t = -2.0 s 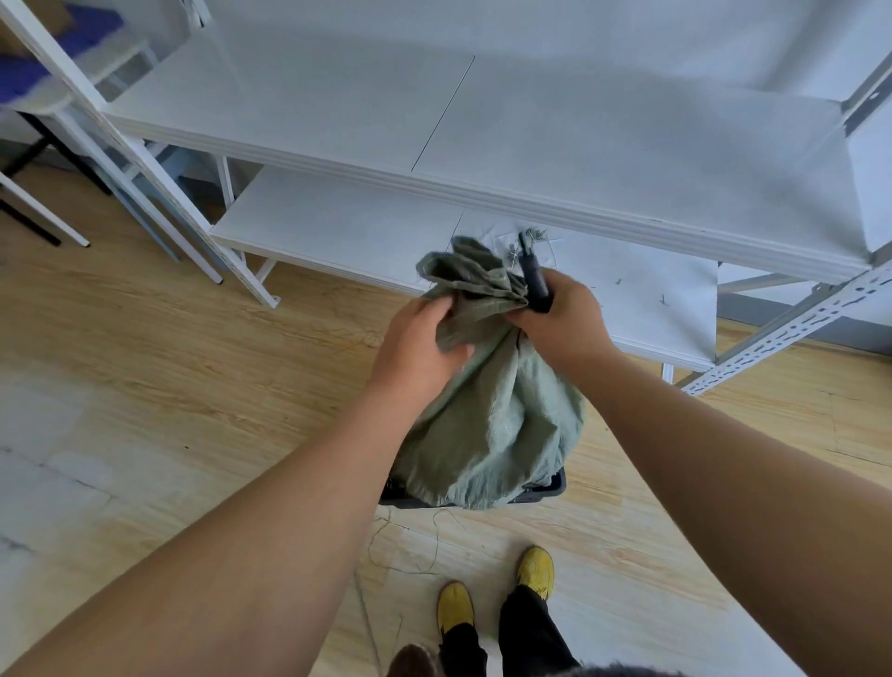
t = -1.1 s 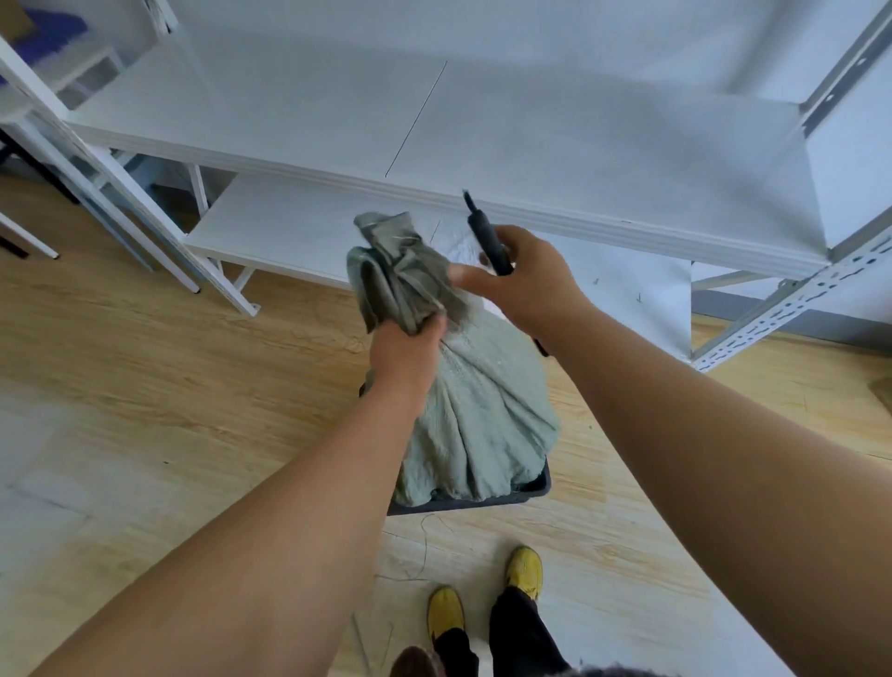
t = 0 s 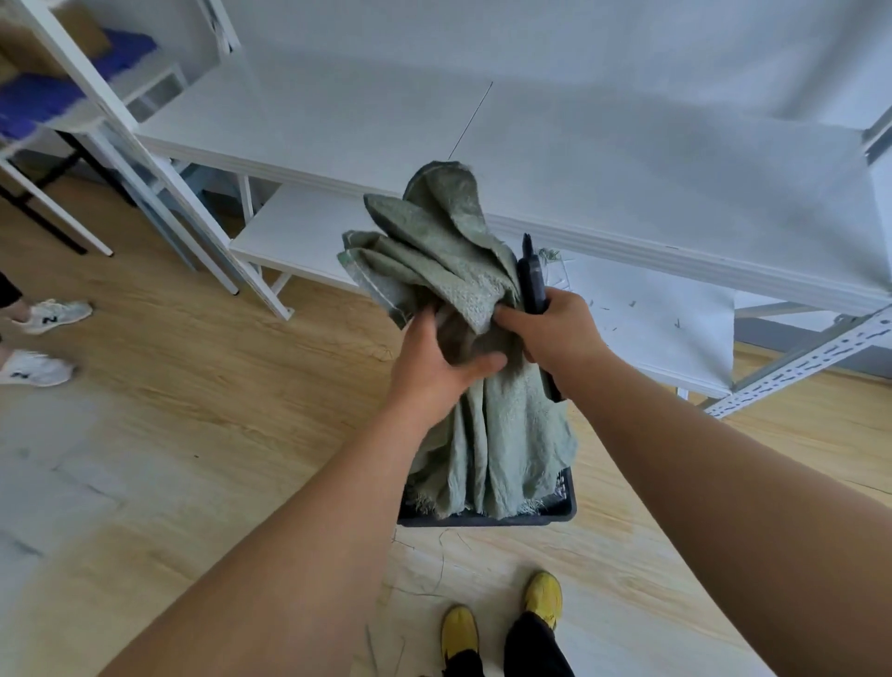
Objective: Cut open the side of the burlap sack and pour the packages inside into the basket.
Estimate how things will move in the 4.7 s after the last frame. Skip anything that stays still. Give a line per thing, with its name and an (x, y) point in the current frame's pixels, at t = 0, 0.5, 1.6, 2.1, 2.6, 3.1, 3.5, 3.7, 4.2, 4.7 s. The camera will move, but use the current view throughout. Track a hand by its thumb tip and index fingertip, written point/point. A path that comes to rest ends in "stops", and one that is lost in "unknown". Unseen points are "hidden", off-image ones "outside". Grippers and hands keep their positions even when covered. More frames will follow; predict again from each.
green woven sack: (478, 356) (491, 294) (471, 320) (471, 329) (474, 341) (463, 335) (456, 314) (458, 312) (455, 249) (475, 319)
black utility knife: (538, 307) (548, 215) (521, 274) (531, 258) (538, 246) (500, 225) (507, 232) (534, 305) (544, 288) (548, 272)
left hand: (511, 348)/(443, 303) (498, 254)/(474, 244) (473, 244)/(467, 250) (475, 257)/(475, 253) (456, 309)/(448, 295) (494, 372)/(446, 321) (462, 322)/(445, 321) (463, 312)/(447, 310) (486, 243)/(465, 240) (507, 330)/(458, 293)
right hand: (493, 309)/(525, 320) (492, 219)/(516, 236) (490, 295)/(505, 288) (499, 280)/(514, 275) (506, 266)/(520, 256) (468, 246)/(488, 236) (457, 245)/(469, 221) (484, 323)/(511, 285) (512, 309)/(524, 298) (516, 284)/(522, 267)

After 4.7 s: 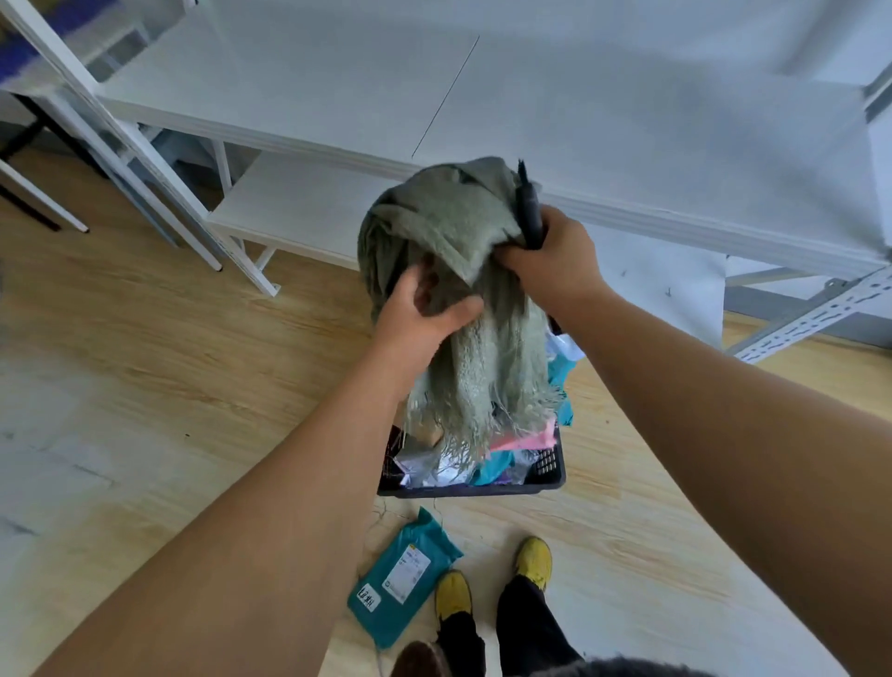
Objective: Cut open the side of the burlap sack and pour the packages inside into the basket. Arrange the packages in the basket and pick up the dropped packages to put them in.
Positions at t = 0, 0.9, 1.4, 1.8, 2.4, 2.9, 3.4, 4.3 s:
green woven sack: (457, 286) (374, 216) (392, 192) (333, 92) (62, 258) outside outside (219, 515)
black utility knife: (532, 235) (494, 202) (513, 191) (482, 136) (243, 266) (137, 361) (117, 419) (417, 440)
left hand: (489, 296)/(441, 260) (351, 192)/(313, 183) (415, 122)/(369, 113) (346, 19)/outside (18, 244)/outside outside outside (329, 446)/(325, 423)
right hand: (500, 249)/(505, 230) (430, 212)/(448, 172) (459, 202)/(479, 184) (425, 145)/(441, 127) (178, 300)/(201, 267) (73, 381)/(89, 354) (60, 427)/(84, 408) (389, 447)/(387, 431)

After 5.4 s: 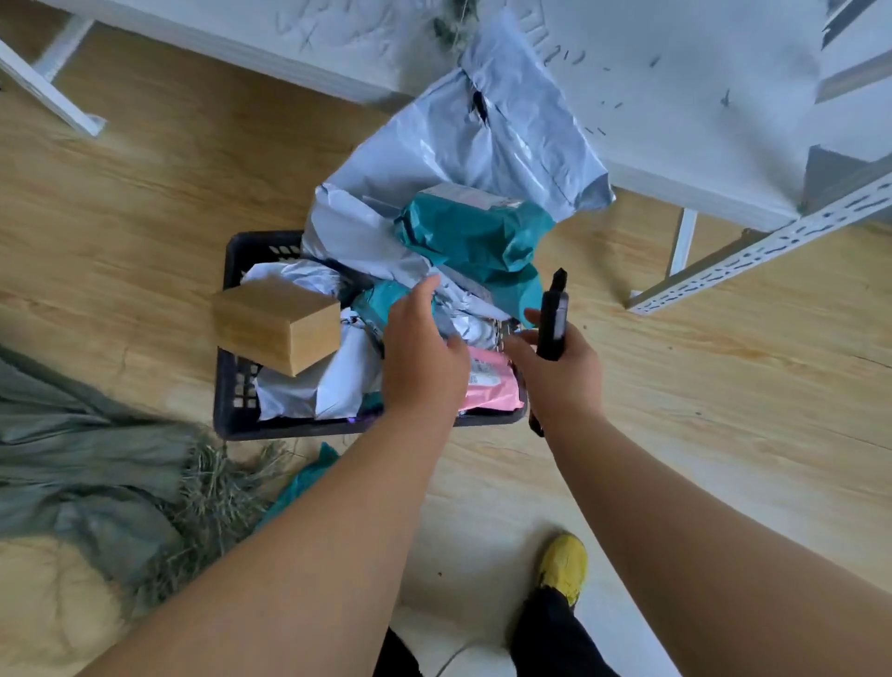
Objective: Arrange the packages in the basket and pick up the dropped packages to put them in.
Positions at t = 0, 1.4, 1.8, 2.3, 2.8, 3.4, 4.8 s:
black utility knife: (551, 342) (555, 280) (485, 278) (592, 219) (491, 257) (496, 307) (383, 313)
large grey mailer: (481, 147) (481, 147) (481, 147) (474, 151) (360, 214) (371, 270) (337, 326)
small teal mailer: (471, 230) (417, 223) (395, 234) (447, 292) (397, 260) stops
small teal mailer: (513, 290) (493, 301) (444, 298) (484, 320) stops
left hand: (451, 328)/(437, 272) (409, 279)/(384, 235) (393, 284)/(362, 233) (414, 313)/(441, 262) (326, 255)/(347, 254) (335, 328)/(333, 307) (377, 377)/(336, 355)
right hand: (511, 333)/(524, 308) (513, 285)/(530, 288) (473, 308)/(476, 292) (557, 208)/(601, 199) (463, 263)/(468, 251) (460, 290)/(470, 296) (384, 340)/(374, 294)

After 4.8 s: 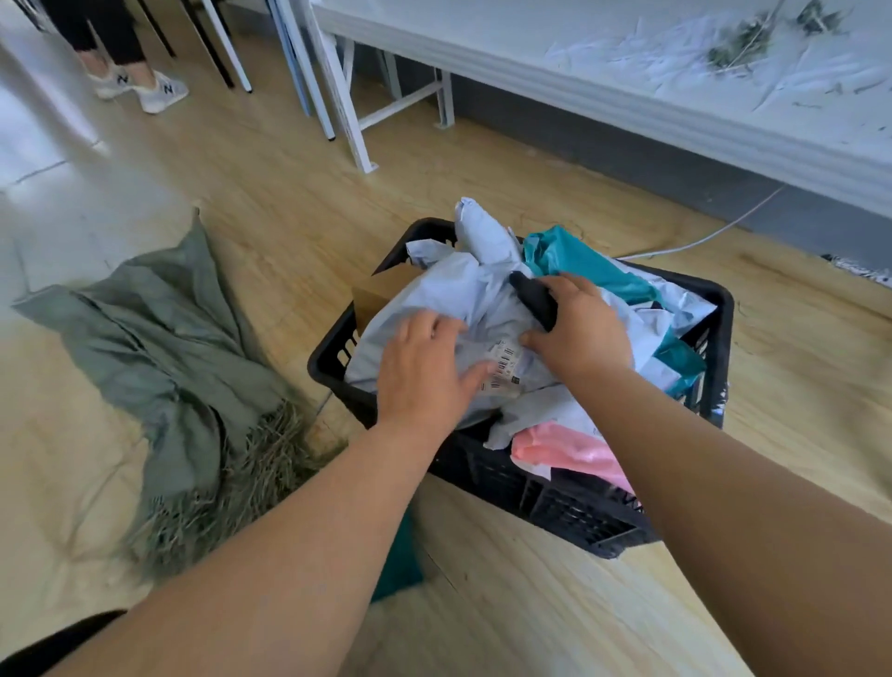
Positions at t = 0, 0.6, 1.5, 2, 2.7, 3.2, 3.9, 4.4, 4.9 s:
black utility knife: (538, 302) (490, 301) (404, 528) (389, 514) (485, 303) (499, 300) (680, 286) (700, 452) (547, 339)
black plastic basket: (523, 391) (523, 391) (523, 391) (523, 391) (523, 391) (523, 391) (523, 391) (496, 375) (372, 316)
teal mailer with two white labels: (399, 561) (399, 561) (329, 556) (326, 540) (420, 381) (429, 200) (391, 326) (268, 222) (268, 222)
large grey mailer: (474, 328) (516, 331) (335, 213) stops
left hand: (499, 363)/(464, 318) (461, 345)/(460, 304) (331, 511)/(337, 482) (330, 527)/(338, 465) (413, 287)/(413, 288) (388, 71)/(378, 88) (399, 344)/(330, 348) (451, 356)/(382, 340) (472, 313)/(465, 273)
right hand: (526, 333)/(537, 277) (492, 315)/(497, 298) (376, 527)/(386, 525) (365, 513)/(374, 514) (433, 318)/(460, 292) (456, 281)/(467, 275) (659, 292)/(654, 286) (682, 406)/(678, 411) (532, 318)/(525, 313)

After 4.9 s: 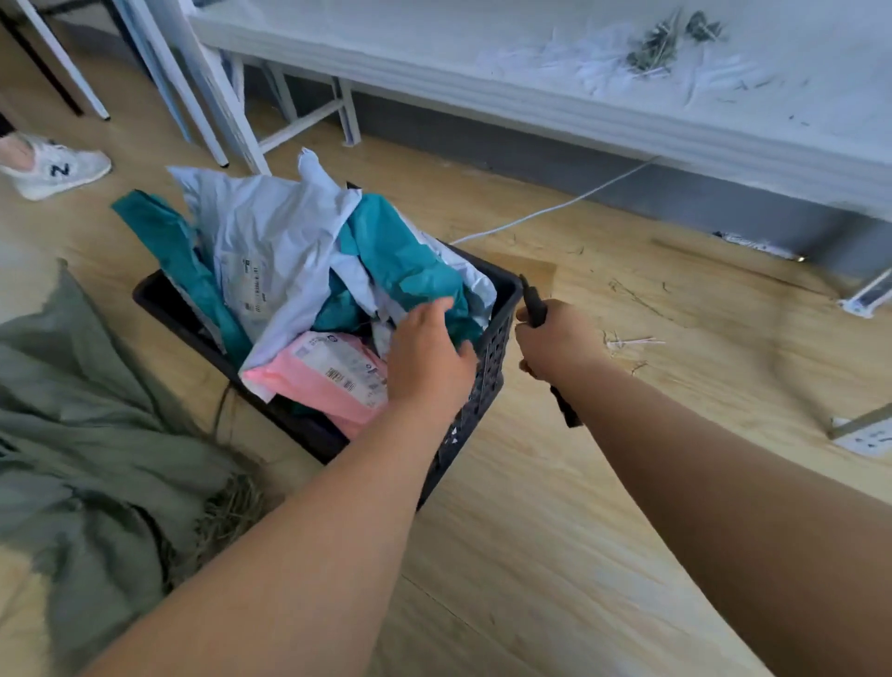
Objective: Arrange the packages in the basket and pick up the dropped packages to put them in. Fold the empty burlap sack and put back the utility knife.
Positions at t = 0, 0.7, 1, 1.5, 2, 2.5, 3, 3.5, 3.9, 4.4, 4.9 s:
black utility knife: (548, 349) (546, 272) (560, 272) (528, 272) (548, 272) (570, 161) (494, 215) (439, 252) (426, 268) (209, 339) (190, 425)
black plastic basket: (341, 356) (312, 323) (333, 331) (361, 309) (362, 312) (372, 347) stops
brown cardboard box: (527, 274) (527, 274) (527, 274) (516, 279) (531, 264) (538, 125) (387, 235) (397, 318) (399, 324) (394, 315) (394, 315)
left hand: (465, 335)/(447, 293) (505, 307)/(511, 276) (533, 313)/(519, 260) (499, 318)/(521, 250) (497, 319)/(520, 251) (460, 220)/(466, 189) (298, 280)/(313, 256) (376, 296)/(348, 251) (377, 297)/(333, 257) (132, 404)/(124, 398) (244, 488)/(231, 500)
right hand: (529, 329)/(518, 326) (533, 270)/(531, 265) (550, 287)/(554, 272) (535, 299)/(537, 255) (546, 298)/(566, 262) (528, 192)/(590, 125) (437, 250)/(430, 210) (415, 292)/(440, 276) (414, 302)/(440, 275) (209, 367)/(219, 347) (180, 449)/(188, 431)

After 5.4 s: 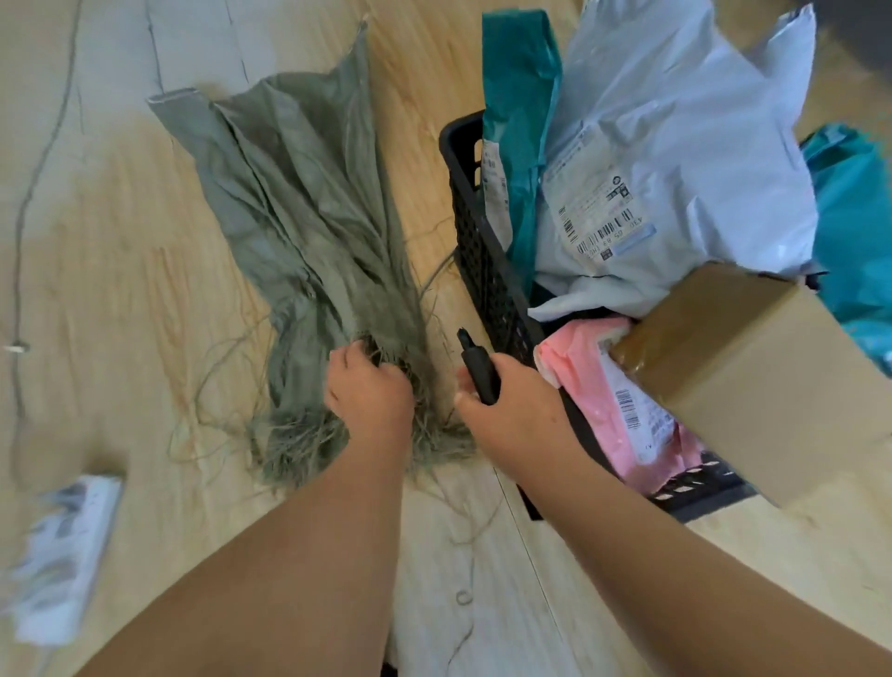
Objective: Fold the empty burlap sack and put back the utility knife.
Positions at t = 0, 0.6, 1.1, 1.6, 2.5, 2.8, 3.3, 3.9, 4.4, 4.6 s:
green woven sack: (321, 265) (145, 172) hidden hidden hidden hidden hidden hidden hidden hidden

